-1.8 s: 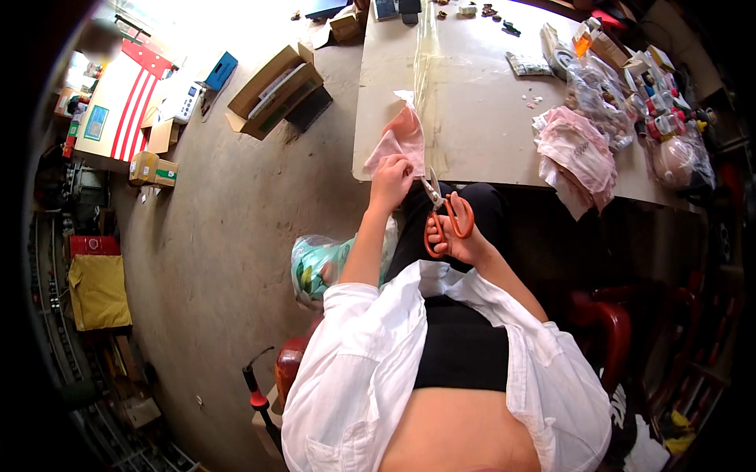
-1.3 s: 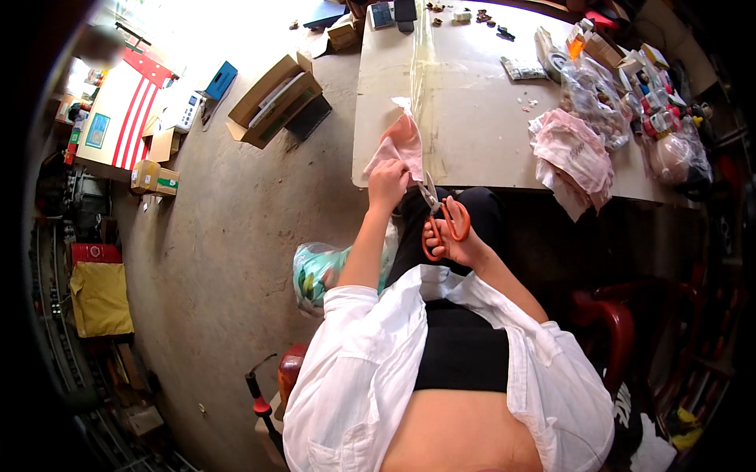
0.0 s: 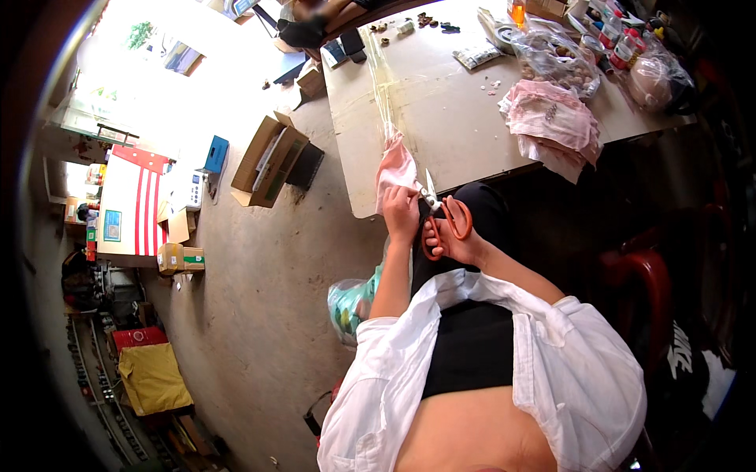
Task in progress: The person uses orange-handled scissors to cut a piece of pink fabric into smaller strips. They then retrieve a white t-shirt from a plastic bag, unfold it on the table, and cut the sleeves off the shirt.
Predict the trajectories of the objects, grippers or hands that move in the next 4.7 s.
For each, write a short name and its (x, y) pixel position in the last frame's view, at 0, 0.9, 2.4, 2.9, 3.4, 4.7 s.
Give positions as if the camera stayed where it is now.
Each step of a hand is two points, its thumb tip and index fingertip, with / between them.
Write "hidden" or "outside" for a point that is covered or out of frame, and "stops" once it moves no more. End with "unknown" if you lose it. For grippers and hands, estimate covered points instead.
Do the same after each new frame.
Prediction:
orange-handled scissors: (439, 212) (447, 208) (462, 227) (478, 235) (475, 246) (484, 251)
piece of pink fabric: (397, 170) (414, 174) (438, 199) (452, 215) (462, 211) (467, 212)
left hand: (415, 194)/(412, 196) (421, 197)/(419, 195) (440, 218)/(441, 217) (462, 223)/(464, 227) (463, 209)/(458, 213) (464, 214)/(462, 212)
right hand: (452, 196)/(430, 229) (450, 195)/(446, 222) (475, 204)/(456, 240) (486, 217)/(453, 234) (481, 231)/(467, 256) (488, 247)/(473, 269)

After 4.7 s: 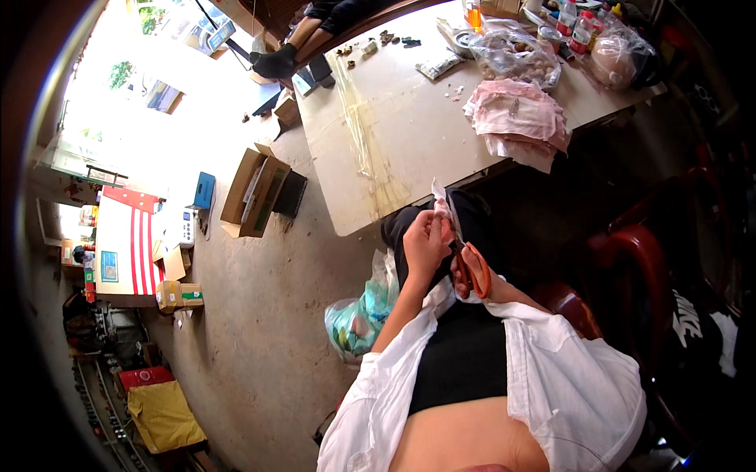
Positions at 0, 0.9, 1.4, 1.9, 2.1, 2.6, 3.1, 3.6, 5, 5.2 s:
orange-handled scissors: (463, 250) (454, 247) (490, 212) (441, 156) (428, 149) stops
piece of pink fabric: (443, 216) (446, 226) (453, 247) (388, 248) (377, 241) (396, 190) (480, 177) (508, 106) stops
left hand: (440, 218)/(439, 217) (429, 220)/(427, 237) (447, 237)/(447, 245) (349, 190)/(369, 206) (331, 175)/(357, 191) (402, 165)/(391, 142) (445, 163)/(448, 160) (462, 118)/(455, 111) (372, 238)/(360, 238) (361, 245)/(353, 245)
right hand: (467, 246)/(456, 270) (460, 258)/(444, 266) (488, 199)/(481, 223) (444, 170)/(456, 162) (418, 170)/(428, 155) (423, 181)/(418, 175) (497, 165)/(497, 168) (547, 100)/(559, 95) (463, 197)/(472, 180) (479, 193)/(488, 176)

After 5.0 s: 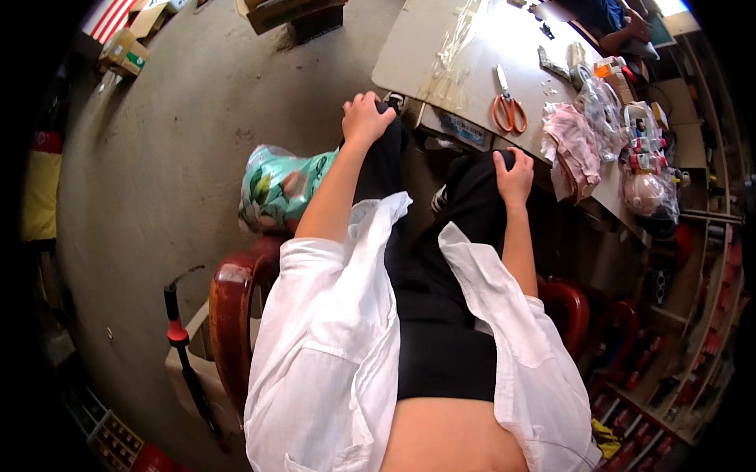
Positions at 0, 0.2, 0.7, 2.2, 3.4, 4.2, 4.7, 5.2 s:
small white fabric scrap: hidden hidden hidden (414, 172) (470, 65) stops
left hand: (390, 111)/(376, 102) (375, 108)/(366, 102) (354, 131)/(348, 123) (375, 120)/(371, 111) (416, 292)/(421, 285) (311, 76)/(307, 61) (317, 158)/(310, 154) (352, 184)/(338, 170)
right hand: (497, 155)/(512, 150) (509, 164)/(524, 160) (514, 169)/(533, 165) (421, 165)/(422, 169) (367, 269)/(351, 251) (587, 165)/(602, 158) (475, 214)/(477, 192) (451, 156)/(458, 144)

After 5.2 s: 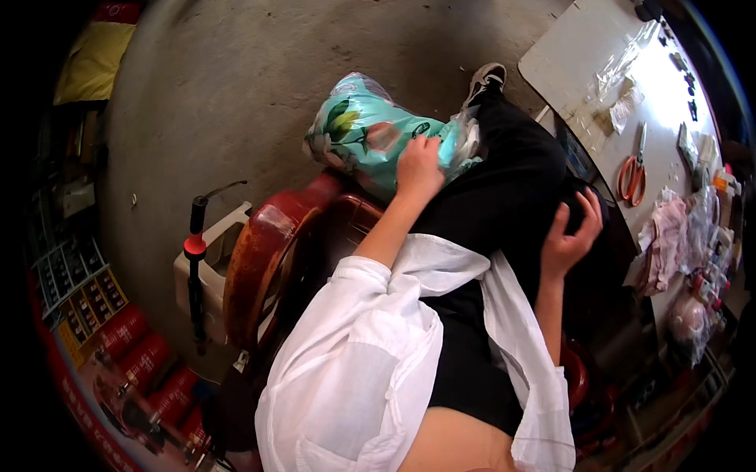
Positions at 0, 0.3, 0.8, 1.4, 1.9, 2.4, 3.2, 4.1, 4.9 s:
teal and clear plastic bag: (384, 138) (387, 139) (352, 140) (341, 89) (287, 112) (368, 112) (400, 136) (388, 139) (422, 151)
white garment with blue and pink print: hidden (435, 131) (402, 113) (314, 92) (289, 107) (364, 103) (406, 144) (348, 176) (259, 194)
left hand: (444, 164)/(436, 142) (347, 130)/(345, 119) (283, 126)/(280, 118) (224, 114)/(221, 102) (241, 158)/(231, 141) (346, 175)/(333, 173) (393, 127)/(399, 123) (296, 212)/(302, 196) (141, 217)/(126, 193)
right hand: (565, 203)/(579, 194) (464, 125)/(492, 114) (399, 130)/(407, 145) (476, 44)/(451, 46) (353, 125)/(349, 129) (472, 151)/(454, 131) (481, 205)/(467, 191) (464, 212)/(450, 218) (479, 210)/(487, 219)

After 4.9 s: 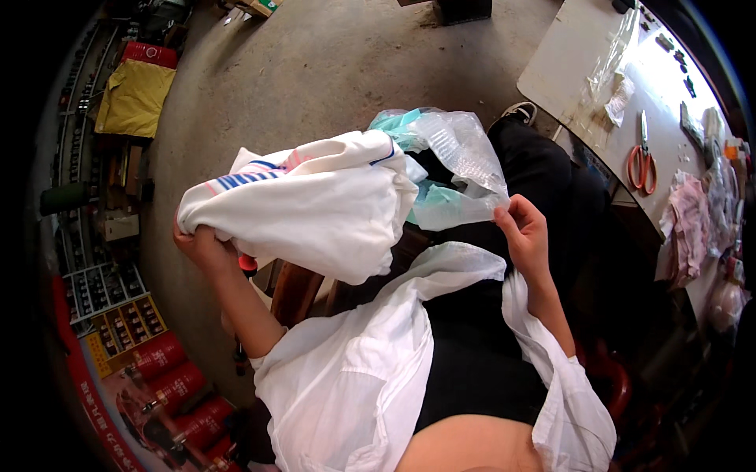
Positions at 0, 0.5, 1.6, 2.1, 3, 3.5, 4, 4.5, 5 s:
teal and clear plastic bag: (443, 168) (454, 153) (454, 153) (454, 153) (454, 153) (435, 151) (409, 156) (404, 163) (398, 153)
white garment with blue and pink print: (310, 206) (414, 240) (439, 230) (440, 219) (444, 219) (460, 226) (439, 212) (460, 184) (435, 173)
plain white t-shirt: (458, 152) (458, 152) (459, 140) outside (636, 94) stops
left hand: (206, 216)/(193, 196) (389, 281)/(409, 252) (463, 150)/(474, 129) outside (493, 107)/(487, 46) (413, 152)/(402, 140) (413, 152)/(416, 150) (398, 131)/(404, 131) (348, 107)/(354, 103)
right hand: (495, 210)/(505, 219) (402, 266)/(409, 198) (439, 270)/(434, 233) (439, 259)/(433, 213) (442, 256)/(436, 214) (465, 253)/(463, 216) (451, 187)/(443, 186) (462, 141)/(462, 141) (435, 198)/(445, 190)

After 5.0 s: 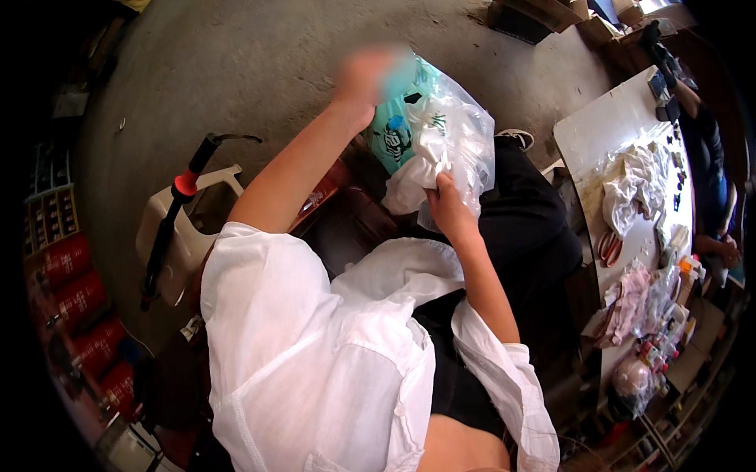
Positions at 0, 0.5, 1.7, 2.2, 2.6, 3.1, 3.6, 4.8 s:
teal and clear plastic bag: (428, 132) (460, 149) (465, 126) (365, 151) (391, 153) (421, 192) (564, 357) (564, 357)
white garment with blue and pink print: (435, 163) (484, 72) (466, 135) hidden hidden hidden hidden hidden
left hand: (394, 56)/(400, 56) (414, 77)/(421, 75) outside (337, 165)/(341, 162) (387, 173)/(396, 166) (472, 212)/(480, 206) unknown
right hand: (425, 188)/(437, 183) (463, 121)/(457, 118) (518, 167)/(499, 190) (285, 290)/(292, 275) (394, 231)/(398, 221) (655, 341)/(675, 318) (647, 407)/(658, 393) (608, 226)/(615, 234)

